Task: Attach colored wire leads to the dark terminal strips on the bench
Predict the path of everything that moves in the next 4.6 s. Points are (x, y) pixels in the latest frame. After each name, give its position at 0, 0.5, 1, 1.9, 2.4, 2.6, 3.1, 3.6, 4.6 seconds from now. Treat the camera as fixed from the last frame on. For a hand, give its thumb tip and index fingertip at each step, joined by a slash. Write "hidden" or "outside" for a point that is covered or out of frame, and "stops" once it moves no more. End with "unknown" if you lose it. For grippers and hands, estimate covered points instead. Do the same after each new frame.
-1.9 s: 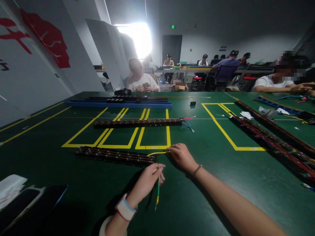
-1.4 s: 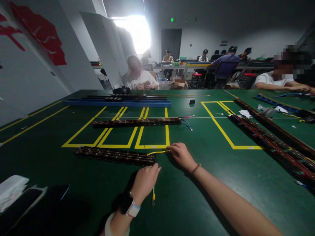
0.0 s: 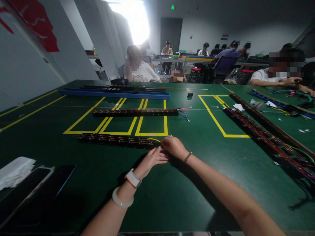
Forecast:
green wire lead with ring terminal: hidden hidden hidden (154, 157) (154, 156) (154, 160) hidden hidden (160, 160)
yellow wire lead: (156, 140) (149, 146) (154, 147) (158, 136) (157, 136) (156, 136) (157, 138) (151, 142) (157, 138)
left hand: (161, 147)/(165, 151) (157, 147)/(159, 149) (157, 146)/(164, 145) (158, 147)/(159, 147) (159, 150)/(154, 155) (158, 147)/(155, 153) (159, 146)/(159, 150) (157, 147)/(160, 145) (158, 147)/(161, 148)
right hand: (163, 144)/(161, 144) (159, 157)/(157, 152) (167, 155)/(165, 154) (168, 137)/(169, 138) (166, 140)/(165, 134) (158, 148)/(160, 134) (164, 144)/(163, 142) (158, 153)/(156, 150) (168, 138)/(169, 140)

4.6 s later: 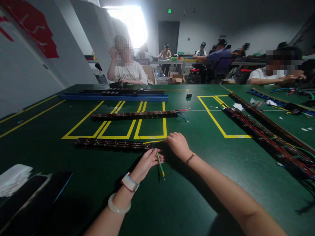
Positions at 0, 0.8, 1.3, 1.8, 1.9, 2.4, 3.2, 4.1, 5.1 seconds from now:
green wire lead with ring terminal: (160, 164) (153, 168) (155, 168) (160, 149) (160, 149) (162, 153) (165, 161) (153, 166) (154, 163)
yellow wire lead: (156, 142) (156, 141) (151, 142) (155, 143) (155, 143) (147, 146) (153, 146) (155, 140) (151, 140)
left hand: (158, 150)/(161, 151) (156, 154)/(154, 158) (160, 154)/(156, 161) (162, 153)/(161, 162) (161, 152)/(163, 157) (155, 149)/(157, 149) (157, 149)/(161, 149) (157, 152)/(157, 153) (150, 148)/(150, 153)
right hand: (168, 141)/(169, 143) (168, 142)/(164, 140) (155, 157)/(155, 140) (162, 148)/(161, 147) (162, 147)/(161, 147) (157, 156)/(154, 153) (167, 150)/(166, 151) (168, 141)/(164, 140) (152, 162)/(154, 141)

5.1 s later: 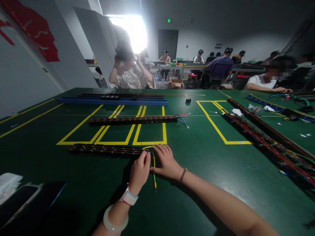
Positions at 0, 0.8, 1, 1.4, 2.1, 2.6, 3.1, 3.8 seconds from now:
green wire lead with ring terminal: (154, 172) (159, 154) (158, 154) (161, 159) (165, 169) (158, 173) (151, 172) (151, 171)
yellow wire lead: (150, 147) (155, 148) (155, 149) (145, 155) (152, 156) (155, 146) (157, 145) (153, 146)
left hand: (150, 155)/(150, 161) (156, 156)/(162, 157) (155, 154)/(161, 154) (151, 153)/(158, 153) (152, 153)/(159, 154) (156, 157)/(159, 157) (156, 159)/(156, 160) (151, 155)/(153, 160)
right hand: (152, 169)/(154, 147) (163, 153)/(162, 152) (163, 153)/(161, 153) (154, 167)/(154, 167) (167, 161)/(164, 161) (169, 147)/(166, 145) (170, 146)/(166, 144) (156, 160)/(156, 145)

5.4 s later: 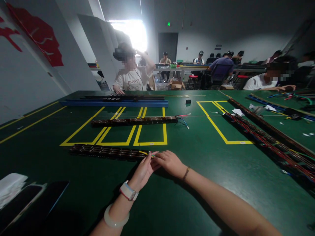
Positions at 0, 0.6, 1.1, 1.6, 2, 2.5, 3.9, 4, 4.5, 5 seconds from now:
green wire lead with ring terminal: hidden (155, 157) (161, 168) (154, 173) (149, 176) (152, 172) (159, 152) (158, 152) (160, 155) (163, 159)
yellow wire lead: (145, 153) (148, 156) (153, 147) (153, 147) (153, 148) (148, 148) (158, 147) (157, 148) (152, 150) (151, 150)
left hand: (153, 153)/(158, 152) (153, 154)/(157, 155) (155, 155)/(158, 157) (155, 158)/(156, 161) (154, 159)/(152, 164) (148, 155)/(149, 160) (165, 152)/(171, 154) (164, 150)/(171, 151) (159, 149)/(162, 151) (159, 151)/(160, 152)
right hand: (157, 163)/(154, 160) (159, 166)/(159, 162) (165, 148)/(165, 149) (164, 148)/(164, 148) (165, 148)/(163, 146) (150, 173)/(152, 149) (164, 153)/(162, 150) (164, 152)/(163, 151) (162, 155)/(160, 155) (159, 163)/(158, 160)

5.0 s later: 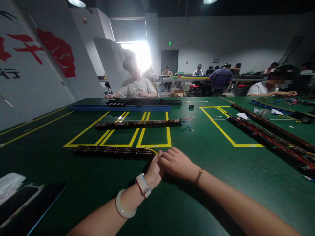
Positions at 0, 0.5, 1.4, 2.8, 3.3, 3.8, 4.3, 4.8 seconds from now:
green wire lead with ring terminal: (167, 161) (171, 165) (165, 169) (165, 152) (163, 154) (162, 157) (163, 162) (165, 168)
yellow wire lead: (155, 151) (163, 147) (163, 146) (163, 149) (156, 150) (156, 152) (163, 152) (163, 146)
left hand: (163, 152)/(164, 154) (164, 151)/(168, 155) (165, 156)/(163, 164) (168, 154)/(174, 163) (163, 151)/(166, 153) stops
right hand: (163, 165)/(162, 162) (174, 148)/(173, 148) (174, 147)/(170, 147) (168, 154)/(169, 153) (165, 159)/(163, 158) (164, 165)/(165, 157) (173, 154)/(174, 156) (173, 150)/(172, 150)

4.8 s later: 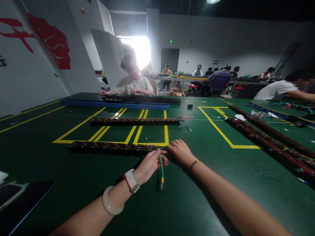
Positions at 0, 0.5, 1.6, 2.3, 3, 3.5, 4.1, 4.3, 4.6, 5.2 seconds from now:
green wire lead with ring terminal: (162, 167) (158, 170) (163, 151) (162, 150) hidden hidden (165, 169) (164, 169) (160, 171) (157, 174)
yellow wire lead: (160, 145) (160, 145) (159, 145) (158, 147) (157, 148) (151, 150) (160, 145) stops
left hand: (161, 150)/(166, 153) (161, 154)/(157, 162) (167, 159)/(163, 169) (164, 153)/(169, 158) (159, 148)/(165, 150) (159, 150)/(162, 152) (160, 151)/(164, 153) (161, 152)/(166, 155) (163, 156)/(164, 162) (163, 159)/(159, 165)
right hand: (171, 150)/(170, 149) (171, 148)/(169, 148) (168, 154)/(165, 143) (166, 153)/(166, 151) (164, 156)/(161, 154) (164, 162)/(161, 156) (172, 148)/(168, 143) stops

